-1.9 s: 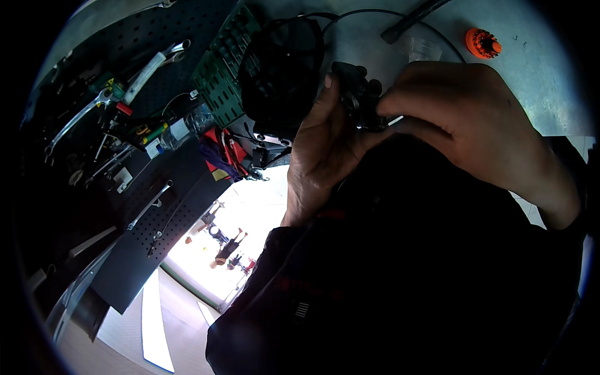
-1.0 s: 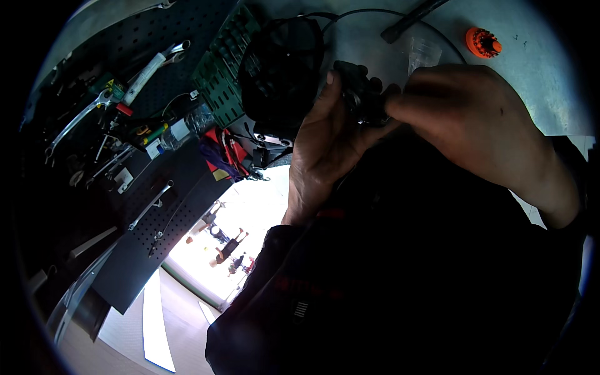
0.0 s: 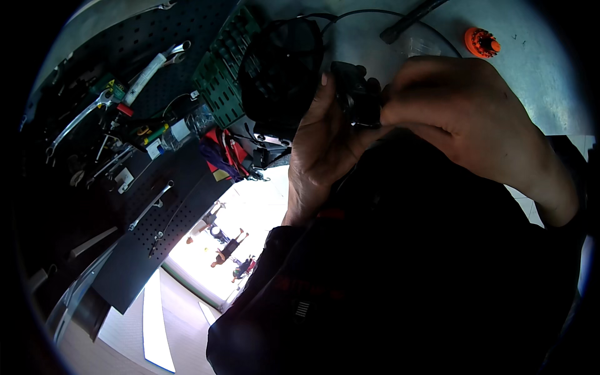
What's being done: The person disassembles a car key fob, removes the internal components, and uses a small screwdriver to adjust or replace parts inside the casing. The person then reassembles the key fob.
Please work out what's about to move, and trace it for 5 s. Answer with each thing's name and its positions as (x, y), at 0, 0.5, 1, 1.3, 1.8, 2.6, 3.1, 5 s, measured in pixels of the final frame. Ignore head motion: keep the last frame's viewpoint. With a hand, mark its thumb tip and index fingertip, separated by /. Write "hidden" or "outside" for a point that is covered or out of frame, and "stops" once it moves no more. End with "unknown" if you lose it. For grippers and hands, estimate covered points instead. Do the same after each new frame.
right hand: (407, 122)/(402, 116) (396, 121)/(386, 112) (401, 121)/(391, 108) (398, 119)/(391, 104) (398, 125)/(395, 107) (397, 127)/(379, 119) (399, 131)/(390, 125) (399, 119)/(370, 101)

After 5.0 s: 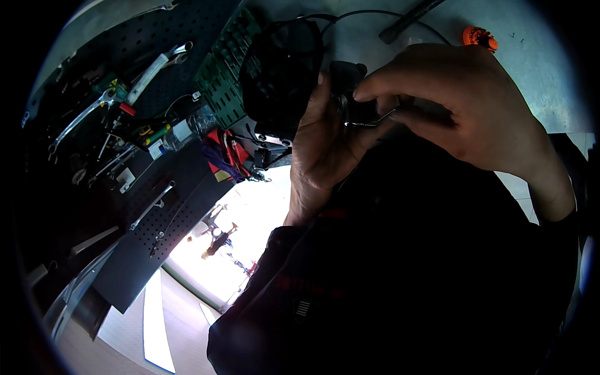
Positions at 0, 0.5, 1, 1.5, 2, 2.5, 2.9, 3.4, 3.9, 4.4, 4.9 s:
black car key fob: (351, 94) (340, 95) (343, 95) (345, 95) (342, 91) (344, 96) (305, 97) (367, 52) (354, 81) stops
small metal screwdriver: (388, 114) (382, 118) (376, 122) (378, 122) (380, 122) (378, 115) (396, 67) (406, 36) (402, 64) (394, 107) (391, 105)
left hand: (313, 79)/(352, 70) (293, 81)/(338, 68) (296, 81)/(341, 66) (299, 79)/(345, 67) (297, 82)/(345, 67) (296, 80)/(342, 69) (264, 111)/(278, 52) (383, 54)/(357, 38) (309, 70)/(346, 49) (299, 67)/(345, 41) (303, 63)/(345, 41)
right hand: (396, 116)/(367, 98) (394, 124)/(385, 108) (389, 127)/(381, 113) (387, 123)/(382, 113) (384, 120)/(358, 112) (398, 115)/(390, 106) (409, 101)/(393, 76) (420, 38)/(414, 29) (416, 94)/(409, 79) (416, 111)/(413, 98) (415, 112)/(402, 95)

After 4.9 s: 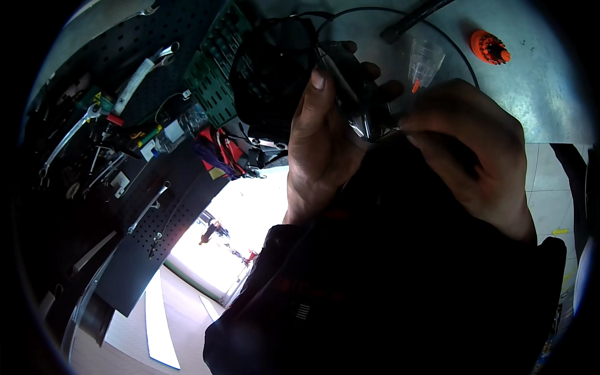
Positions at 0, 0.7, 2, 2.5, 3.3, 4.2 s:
black car key fob: (353, 91) (362, 61) (367, 58) (371, 55) (323, 87) (337, 79)
small metal screwdriver: (396, 129) (397, 74) hidden (406, 56) (389, 158) (397, 143)
left hand: (298, 77)/(345, 47) (336, 51)/(358, 52) (345, 48)/(368, 46) (349, 45)/(374, 45) (231, 113)/(284, 13) (272, 103)/(310, 21)
right hand: (421, 136)/(410, 121) (412, 76)/(399, 59) (412, 64)/(406, 49) (416, 62)/(410, 44) (419, 164)/(417, 128) (421, 144)/(414, 115)

